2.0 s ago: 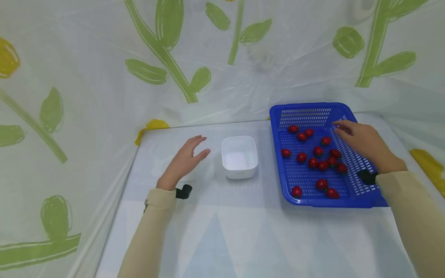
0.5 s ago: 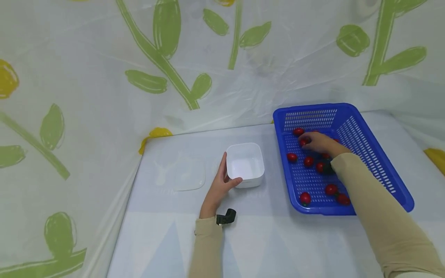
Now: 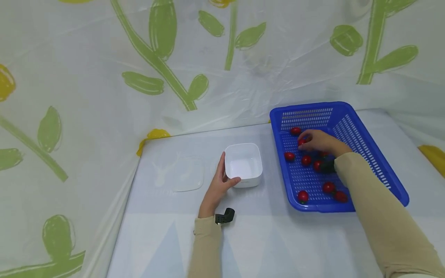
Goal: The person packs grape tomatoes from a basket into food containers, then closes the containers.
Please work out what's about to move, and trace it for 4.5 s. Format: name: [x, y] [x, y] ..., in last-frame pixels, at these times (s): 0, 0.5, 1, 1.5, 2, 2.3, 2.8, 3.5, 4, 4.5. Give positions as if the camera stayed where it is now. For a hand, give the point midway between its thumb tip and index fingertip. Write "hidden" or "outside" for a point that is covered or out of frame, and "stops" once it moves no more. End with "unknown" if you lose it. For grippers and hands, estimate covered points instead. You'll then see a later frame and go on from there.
red grape tomato: [301, 141] [303, 137] [291, 139] [272, 149] [251, 155] [245, 161] [238, 167] [245, 162] [249, 159] [249, 159]
right hand: [299, 144] [301, 138] [288, 139] [269, 148] [250, 155] [242, 160] [235, 168] [230, 175] [231, 173] [234, 168]

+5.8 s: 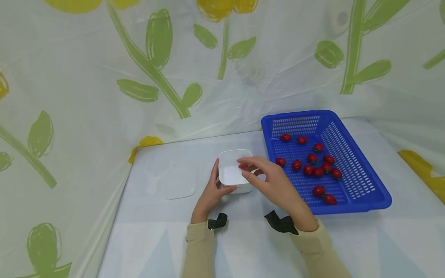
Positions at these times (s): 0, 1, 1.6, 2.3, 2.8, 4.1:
red grape tomato: [302, 140] [302, 140] [301, 140] [301, 140] [301, 142] [284, 141]
right hand: [239, 168] [256, 144] [286, 136] [299, 139] [298, 143] [282, 141]

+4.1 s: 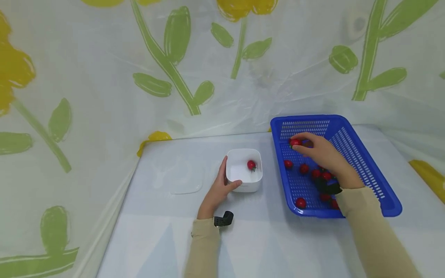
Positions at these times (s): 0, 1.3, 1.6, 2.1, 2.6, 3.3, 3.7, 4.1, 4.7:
red grape tomato: [296, 143] [261, 163] [251, 168] [247, 171] [250, 170] [249, 177] stops
right hand: [292, 143] [254, 164] [244, 170] [240, 172] [243, 170] [242, 172] [237, 173] [245, 172] [253, 161]

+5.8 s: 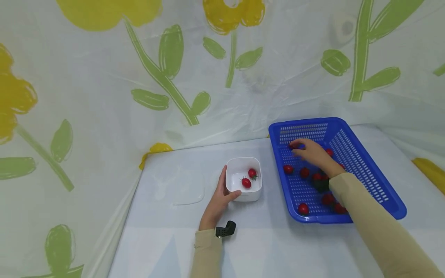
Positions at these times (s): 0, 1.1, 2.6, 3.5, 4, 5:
red grape tomato: [293, 146] [289, 147] [284, 142] [274, 158] [270, 165] [243, 180]
right hand: [291, 148] [286, 150] [280, 144] [271, 157] [269, 163] [239, 180]

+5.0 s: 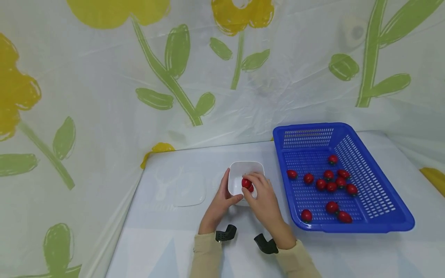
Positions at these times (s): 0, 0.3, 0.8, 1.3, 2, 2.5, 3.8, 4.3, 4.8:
red grape tomato: [246, 183] [248, 182] [254, 181] [254, 186] [254, 193] stops
right hand: [242, 183] [245, 182] [250, 182] [251, 182] [241, 193] [258, 188] [314, 157] [326, 156] [328, 160]

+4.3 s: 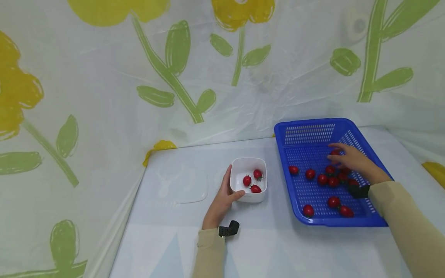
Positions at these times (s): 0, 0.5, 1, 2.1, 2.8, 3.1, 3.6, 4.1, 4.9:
red grape tomato: [335, 154] [335, 153] [331, 156] [333, 151] [325, 145] [311, 151] [290, 161] [274, 166] [254, 174]
right hand: [328, 152] [330, 156] [328, 161] [327, 154] [320, 144] [307, 151] [286, 160] [271, 165] [248, 175]

